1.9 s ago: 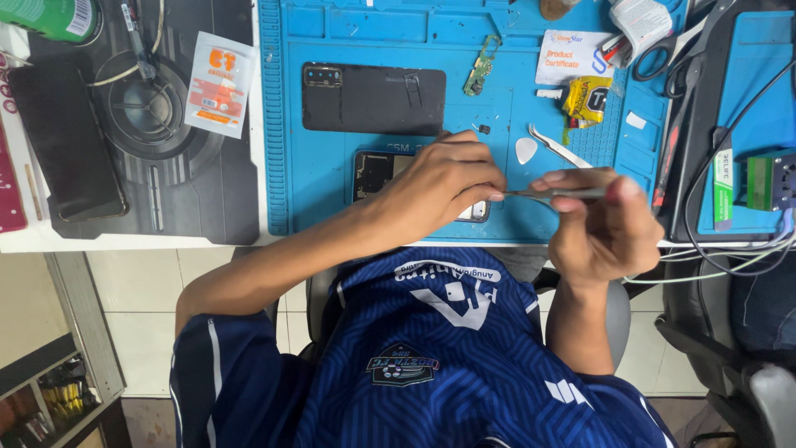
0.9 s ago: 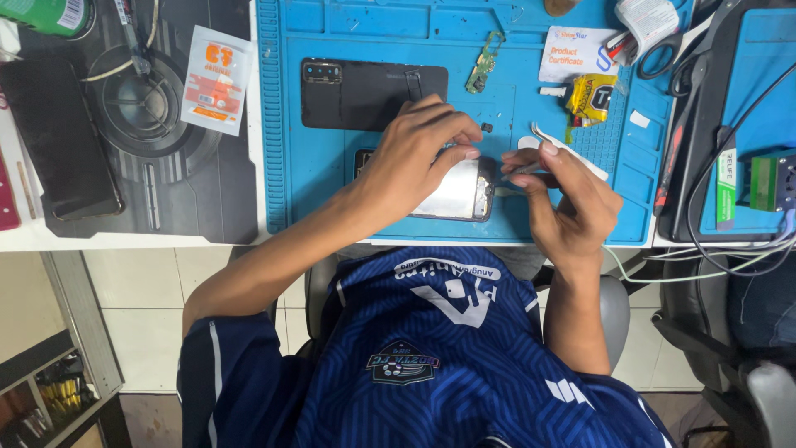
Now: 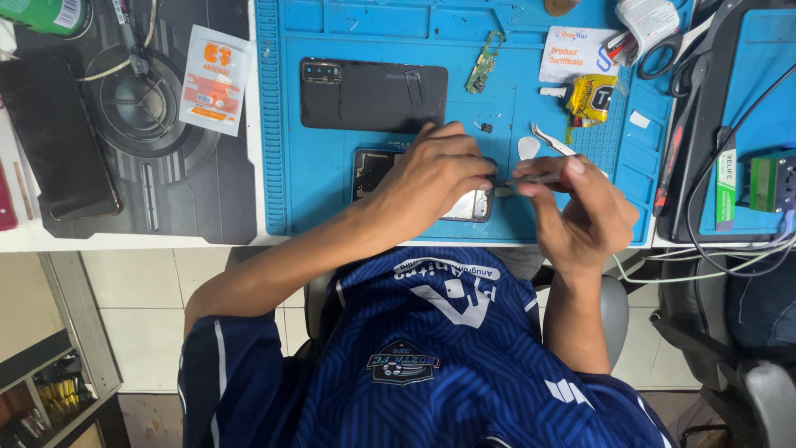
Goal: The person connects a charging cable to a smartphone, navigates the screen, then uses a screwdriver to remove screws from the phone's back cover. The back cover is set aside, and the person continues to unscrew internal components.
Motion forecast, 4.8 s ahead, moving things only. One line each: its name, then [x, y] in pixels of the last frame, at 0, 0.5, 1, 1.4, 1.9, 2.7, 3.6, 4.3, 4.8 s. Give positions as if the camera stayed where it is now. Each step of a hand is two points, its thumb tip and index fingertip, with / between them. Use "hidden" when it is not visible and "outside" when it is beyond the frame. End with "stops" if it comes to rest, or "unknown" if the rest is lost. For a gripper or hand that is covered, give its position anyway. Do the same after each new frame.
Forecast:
precision screwdriver with red cap: [537, 178] [562, 189] [533, 174] [529, 171] [514, 184] [538, 167] [545, 163] [540, 165] [522, 182]
left hand: [487, 187]/[490, 177] [498, 193]/[500, 180] [484, 177]/[491, 161] [482, 164]/[488, 149] [483, 165]/[490, 148] [469, 196]/[485, 184] stops
right hand: [523, 177]/[570, 152] [551, 187]/[621, 172] [530, 173]/[564, 148] [523, 171]/[554, 143] [513, 183]/[533, 160] [532, 165]/[563, 140] [544, 160]/[588, 129] [537, 161]/[573, 133] [536, 184]/[539, 163]

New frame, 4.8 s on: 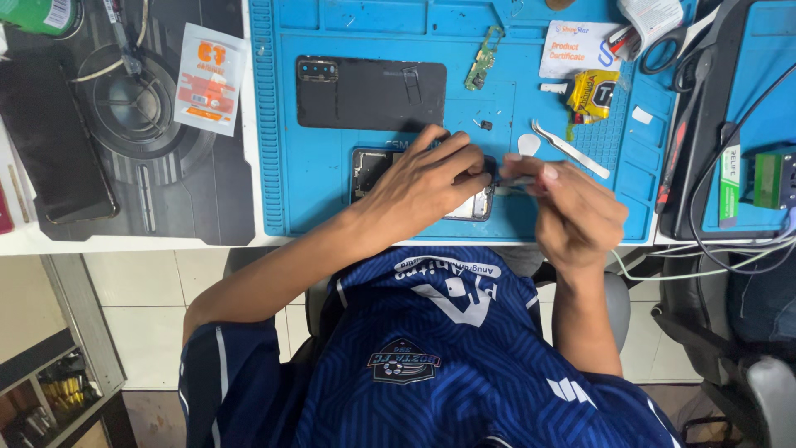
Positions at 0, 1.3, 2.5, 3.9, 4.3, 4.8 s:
precision screwdriver with red cap: [522, 180] [523, 178] [562, 188] [550, 201] [541, 206] [552, 185]
left hand: [465, 194]/[482, 180] [490, 186]/[507, 136] [508, 195]/[529, 149] [441, 226]/[501, 203] [452, 227]/[489, 204] [450, 226]/[496, 202]
right hand: [537, 181]/[539, 161] [522, 185]/[542, 159] [583, 186]/[617, 168] [554, 197]/[584, 182] [554, 200]/[572, 196] [544, 182]/[594, 158]

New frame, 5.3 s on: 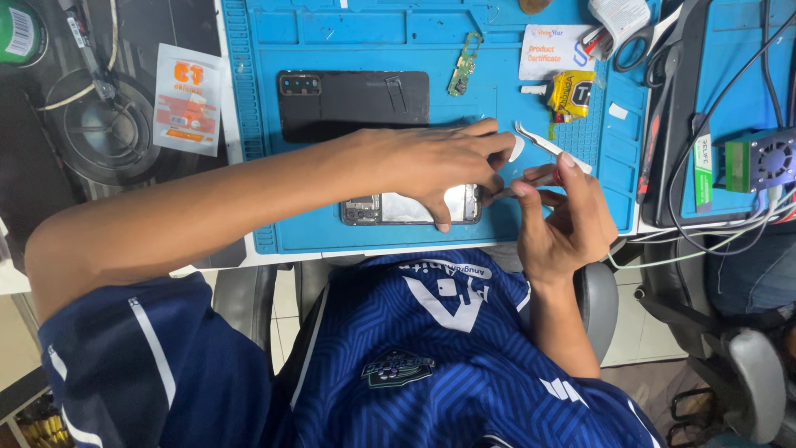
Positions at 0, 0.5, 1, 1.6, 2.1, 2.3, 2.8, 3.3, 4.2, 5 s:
precision screwdriver with red cap: [529, 184] [519, 190] [554, 178] [566, 181] [564, 190] [558, 201] [542, 195] [523, 177] [512, 182] [499, 197]
left hand: [437, 233]/[474, 209] [438, 235]/[471, 207] [444, 228]/[484, 204] [477, 212]/[481, 201] [480, 207]/[485, 200] [481, 204]/[487, 200] [477, 223]/[489, 186] [477, 202]/[437, 139] [477, 197]/[449, 141] [480, 198]/[450, 142]
right hand: [515, 177]/[563, 154] [510, 182]/[550, 170] [568, 165]/[617, 144] [582, 171]/[642, 155] [572, 190]/[640, 173] [565, 195]/[624, 191] [549, 186]/[597, 172] [521, 169]/[556, 144] [518, 173]/[537, 154] [504, 214]/[517, 189]

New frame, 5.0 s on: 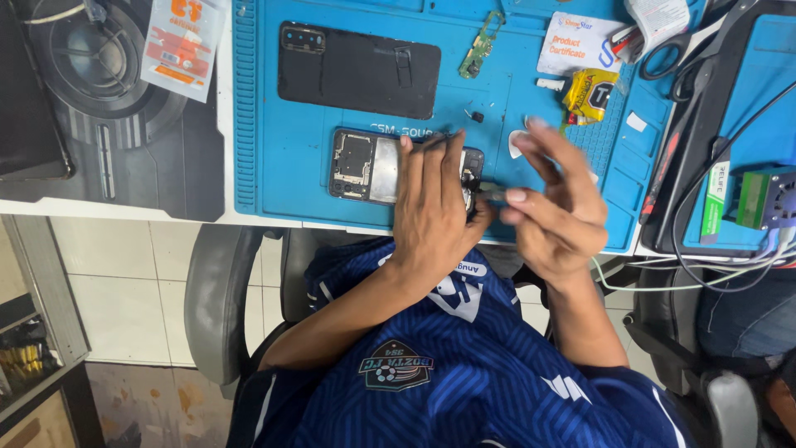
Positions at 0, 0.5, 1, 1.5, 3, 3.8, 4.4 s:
precision screwdriver with red cap: [496, 195] [507, 193] [498, 199] [573, 181] [579, 179] [548, 231] [548, 235]
black phone back cover: [358, 70] [358, 70] [358, 70] [368, 65] [353, 54] stops
left hand: [479, 195]/[456, 131] [480, 195]/[460, 129] [503, 209]/[458, 128] [428, 130]/[460, 89] [474, 183]/[476, 161] [476, 228]/[476, 217] [475, 231]/[475, 218]
right hand: [499, 214]/[516, 190] [507, 203]/[525, 186] [498, 213]/[509, 192] [593, 179]/[651, 152] [594, 193]/[692, 162] [554, 228]/[598, 216] [548, 238]/[606, 225]

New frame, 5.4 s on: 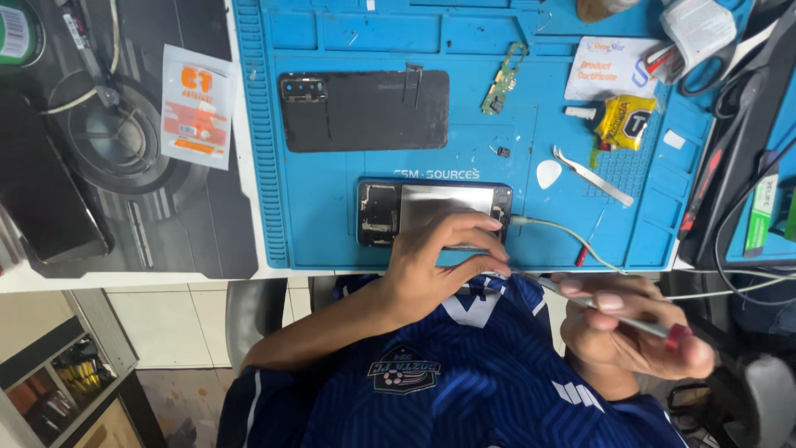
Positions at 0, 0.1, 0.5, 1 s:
precision screwdriver with red cap: [603, 309] [596, 302] [588, 305] [575, 312]
left hand: [502, 267]/[493, 219] [501, 263]/[495, 216] [501, 264]/[498, 206] [505, 289]/[521, 234]
right hand: [594, 306]/[689, 325] [575, 303]/[669, 316] [563, 298]/[642, 315] [561, 297]/[615, 309]

